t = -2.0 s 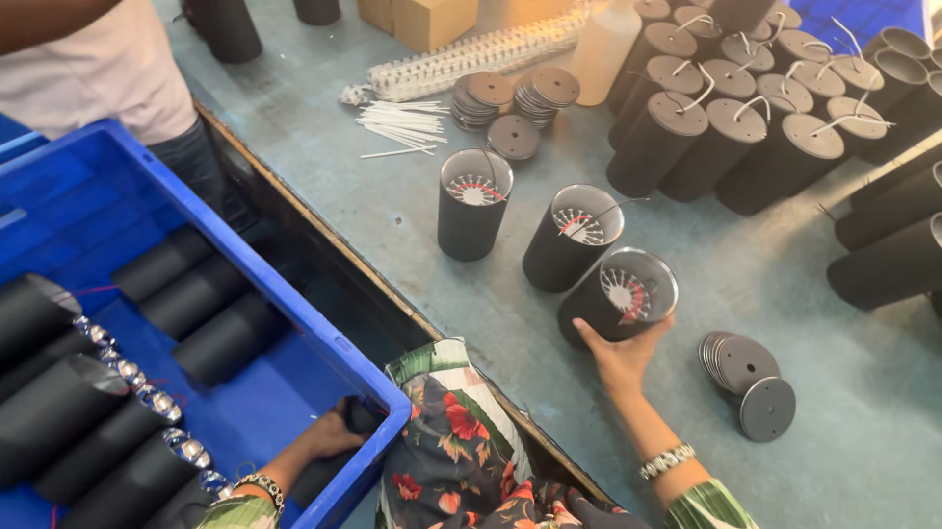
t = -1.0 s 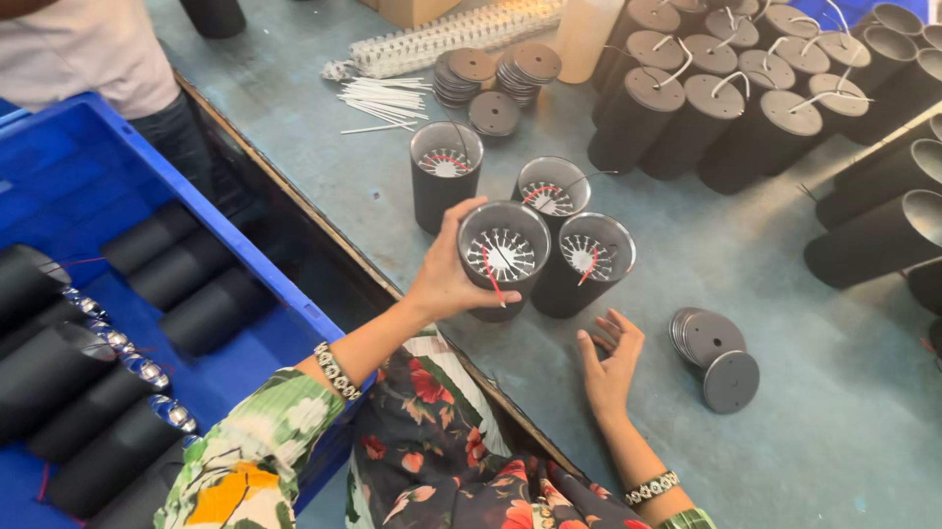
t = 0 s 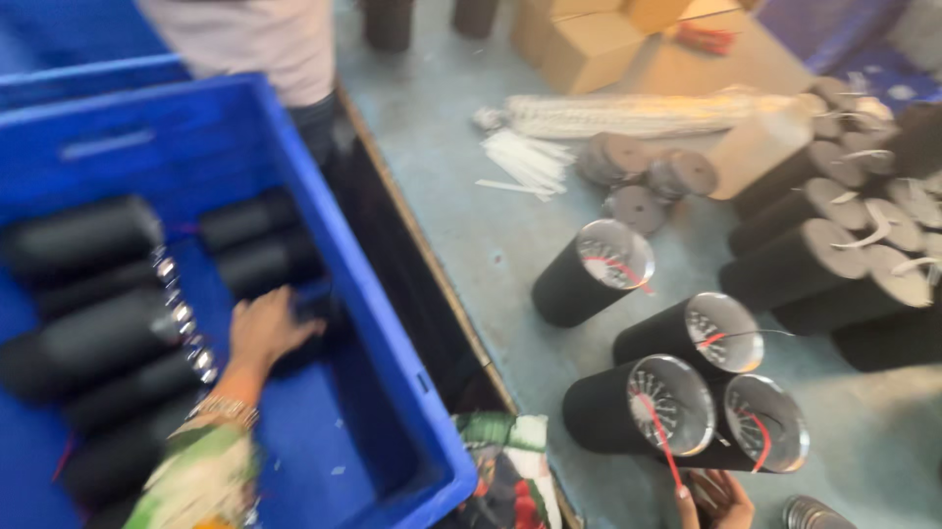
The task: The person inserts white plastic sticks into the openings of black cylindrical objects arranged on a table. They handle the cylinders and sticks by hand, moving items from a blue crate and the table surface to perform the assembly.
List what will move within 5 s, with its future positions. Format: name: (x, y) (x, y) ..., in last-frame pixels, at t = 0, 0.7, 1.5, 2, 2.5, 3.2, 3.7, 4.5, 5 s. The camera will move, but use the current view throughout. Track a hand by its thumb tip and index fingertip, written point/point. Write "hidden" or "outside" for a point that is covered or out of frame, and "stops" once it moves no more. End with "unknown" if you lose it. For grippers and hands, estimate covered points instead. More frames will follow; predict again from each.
black cylinder with wires: (302, 326) (232, 338) (720, 469) (715, 455) stops
bundle of white plastic sticks: (527, 159) (527, 159) (527, 159) (527, 159) (542, 151) (596, 15) outside outside outside
left hand: (326, 333)/(299, 294) (267, 387)/(234, 318) (595, 356)/(605, 324) (524, 199)/(534, 142) (536, 152)/(537, 148) outside outside outside outside/(838, 522)
right hand: (679, 482)/(720, 458) (691, 440)/(731, 419) (726, 494)/(755, 478) (735, 461)/(746, 448) (761, 453)/(769, 443) (779, 456)/(783, 442) outside outside outside

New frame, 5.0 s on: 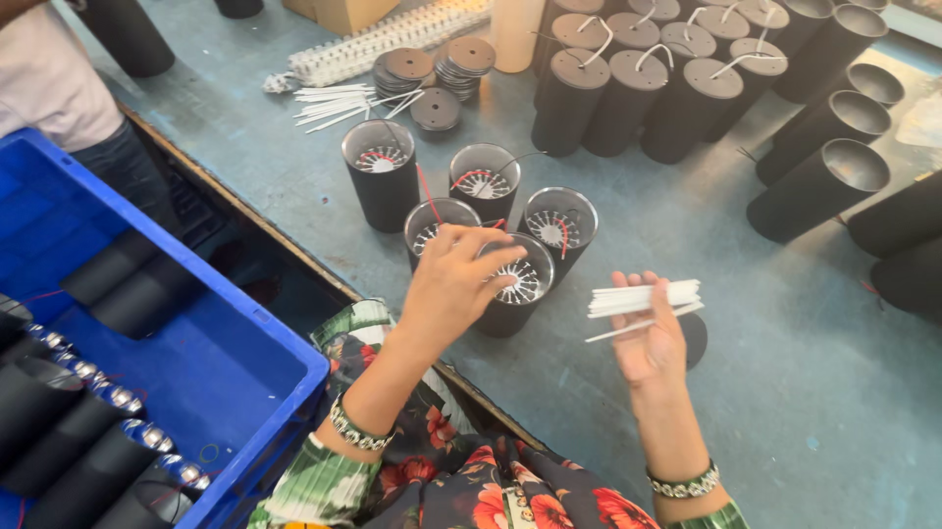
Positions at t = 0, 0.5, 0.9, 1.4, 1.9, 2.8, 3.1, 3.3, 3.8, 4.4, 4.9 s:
bundle of white plastic sticks: (643, 300) (643, 271) (643, 267) (645, 265) (649, 264) (649, 275) (660, 261) (656, 264) (666, 264) (653, 259) (547, 250)
white plastic stick: hidden hidden hidden hidden hidden (647, 253) (652, 249) (646, 250) (655, 252) (636, 252) (559, 241)
left hand: (511, 279)/(518, 253) (564, 281)/(559, 273) (561, 279)/(556, 269) (559, 276)/(552, 265) (559, 277)/(554, 267) (551, 267)/(544, 261) (546, 274)/(547, 265) (548, 275)/(548, 264) (549, 274)/(548, 265) (540, 273)/(548, 263) (526, 259)/(534, 239)
right hand: (663, 286)/(649, 281) (667, 256)/(645, 251) (671, 250)/(648, 245) (667, 251)/(644, 245) (674, 248)/(651, 242) (622, 254)/(624, 249) (621, 256)/(617, 252) (617, 259)/(613, 255) (629, 257)/(622, 253) (612, 258)/(606, 254) (541, 258)/(535, 240)

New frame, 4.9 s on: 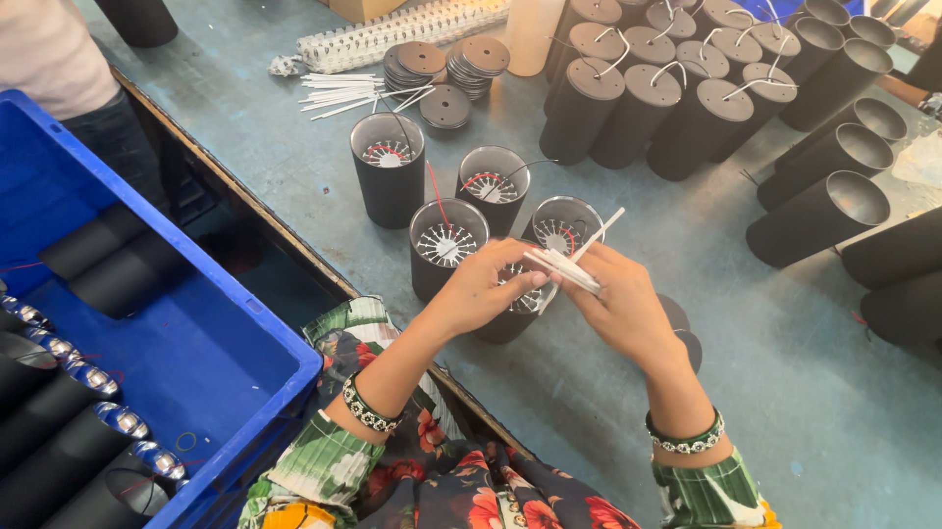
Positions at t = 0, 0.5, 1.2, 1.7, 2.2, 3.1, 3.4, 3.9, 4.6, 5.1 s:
bundle of white plastic sticks: (567, 270) (617, 279) (666, 287) (695, 281) (692, 271) (684, 254) (682, 253) (667, 241) (544, 242) (650, 273)
white plastic stick: (575, 261) (503, 244) hidden hidden hidden hidden hidden hidden hidden hidden
white plastic stick: (586, 250) (608, 281) (634, 288) (648, 273) (644, 264) (643, 249) (641, 249) (633, 239) (545, 242) hidden
left hand: (542, 277)/(550, 257) (531, 271)/(535, 263) (514, 303)/(522, 307) (533, 299)/(535, 298) (490, 283)/(491, 268) (530, 263)/(532, 256) (531, 264)/(531, 256) (531, 265)/(530, 258) (521, 256)/(520, 245) (502, 275)/(498, 271)
right hand: (558, 278)/(553, 259) (600, 284)/(595, 270) (626, 289)/(624, 281) (647, 268)/(644, 265) (641, 260)/(638, 257) (637, 242)/(631, 242) (636, 241)/(630, 244) (619, 235)/(617, 240) (528, 255)/(530, 237) (668, 250)/(646, 254)

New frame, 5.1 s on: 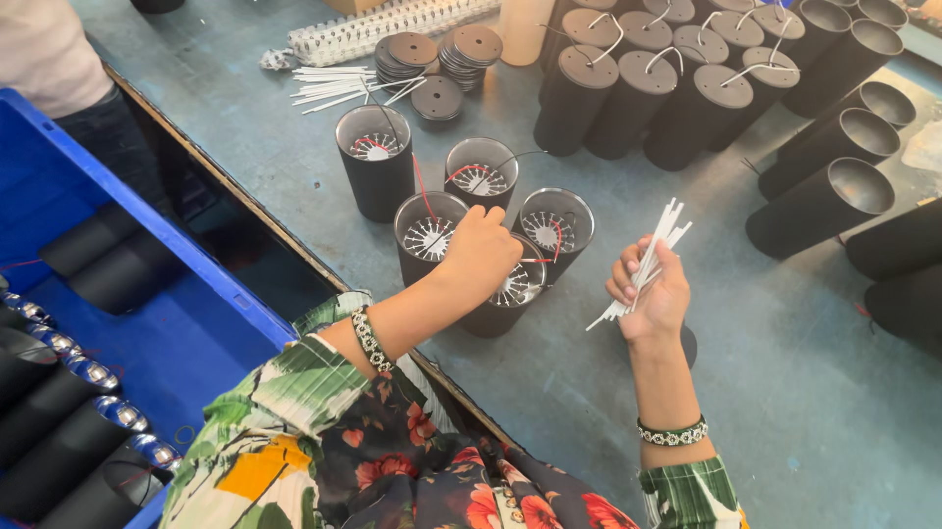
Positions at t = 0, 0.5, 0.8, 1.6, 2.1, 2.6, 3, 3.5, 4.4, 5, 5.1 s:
bundle of white plastic sticks: (646, 264) (626, 266) (625, 267) (594, 266) (681, 241) (681, 241) (679, 239) (634, 225) (665, 258) (678, 268) (696, 255)
white plastic stick: hidden hidden hidden (561, 274) (648, 215) (655, 216) (654, 214) (619, 205) hidden hidden hidden
left hand: (497, 268)/(493, 264) (538, 254)/(553, 245) (562, 237)/(565, 229) (569, 220)/(569, 216) (572, 218)/(571, 215) (570, 218)/(572, 214) (569, 218)/(571, 214) (563, 221)/(580, 199) (559, 219)/(562, 214) (593, 240)/(571, 236) (594, 241)/(579, 238)
right hand: (663, 241)/(642, 245) (624, 245)/(611, 244) (620, 245)/(607, 243) (568, 278)/(565, 274) (638, 217)/(642, 213) (635, 212)/(638, 209) (632, 211)/(637, 209) (597, 208)/(602, 203) (673, 228)/(651, 222) (696, 232)/(674, 242) (730, 219)/(703, 237)

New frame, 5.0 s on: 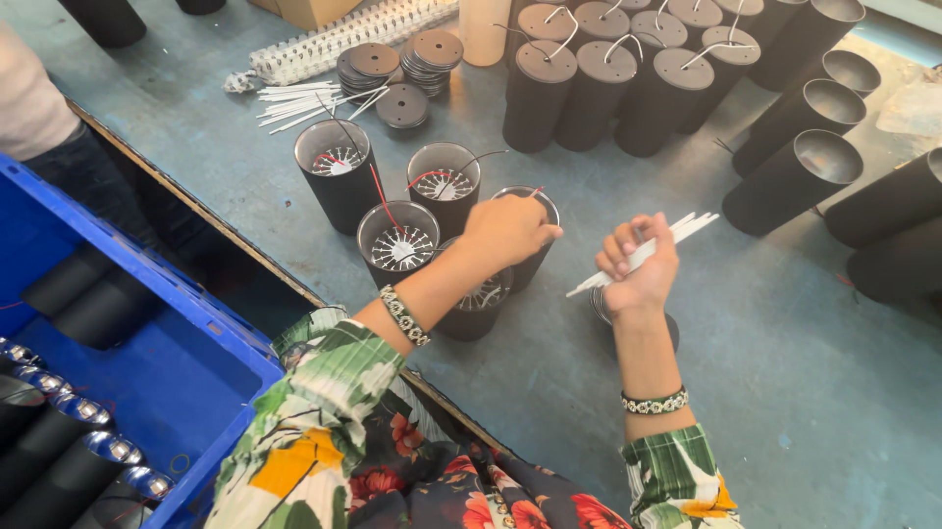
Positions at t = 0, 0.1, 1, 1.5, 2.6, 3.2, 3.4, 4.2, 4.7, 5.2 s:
bundle of white plastic sticks: (645, 253) (660, 239) (690, 197) (689, 197) (676, 199) (646, 223) (633, 201) (618, 213) (591, 216) (550, 233)
white plastic stick: hidden hidden hidden hidden (609, 213) (583, 170) (591, 175) (592, 189) (569, 198) hidden
left hand: (557, 233)/(535, 230) (558, 233)/(544, 231) (552, 242)/(550, 234) (551, 242)/(550, 232) (544, 240)/(537, 234) (539, 228)/(540, 220) (548, 231)/(544, 223) (516, 248)/(515, 245) (523, 245)/(521, 238) (535, 228)/(539, 215)
right hand: (659, 215)/(638, 227) (691, 200)/(666, 220) (727, 153)/(701, 183) (726, 154)/(697, 184) (727, 160)/(694, 190) (624, 202)/(601, 195) (580, 189)/(579, 188) (568, 204)/(575, 203) (548, 212)/(556, 208) (520, 240)/(527, 229)

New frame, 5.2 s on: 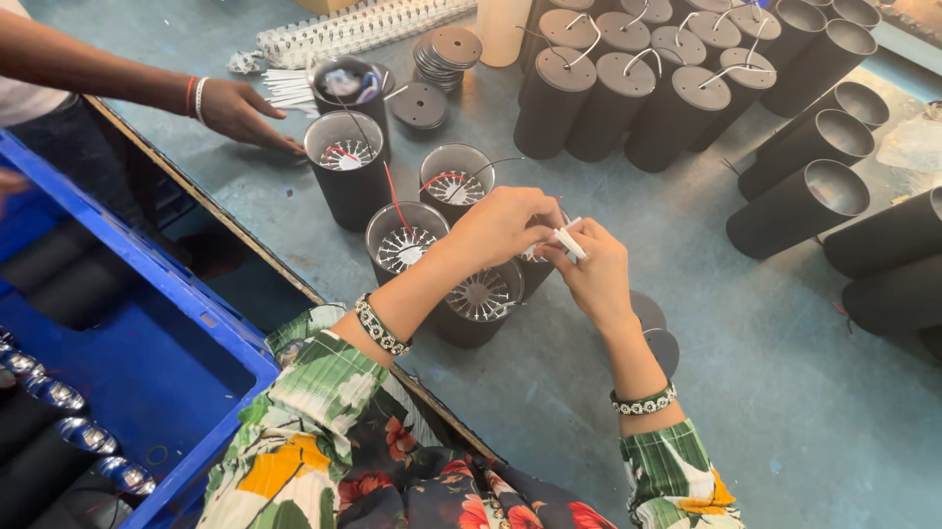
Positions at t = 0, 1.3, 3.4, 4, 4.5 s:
black cylinder with wires: (478, 301) (478, 301) (259, 84) (261, 147) (261, 147)
black cylinder with wires: (349, 169) (349, 169) (349, 169) (349, 169) (379, 176)
black cylinder with wires: (455, 181) (455, 181) (455, 181) (455, 181) (468, 197)
bundle of white plastic sticks: (568, 244) (639, 197) (655, 274) (623, 259) (484, 203)
left hand: (555, 238)/(559, 225) (554, 248)/(546, 238) (231, 2)/outside outside (393, 194)/(401, 176)
right hand: (538, 248)/(545, 238) (671, 160)/(620, 182) (659, 243)/(639, 263) (624, 227)/(606, 247) (485, 221)/(502, 206)

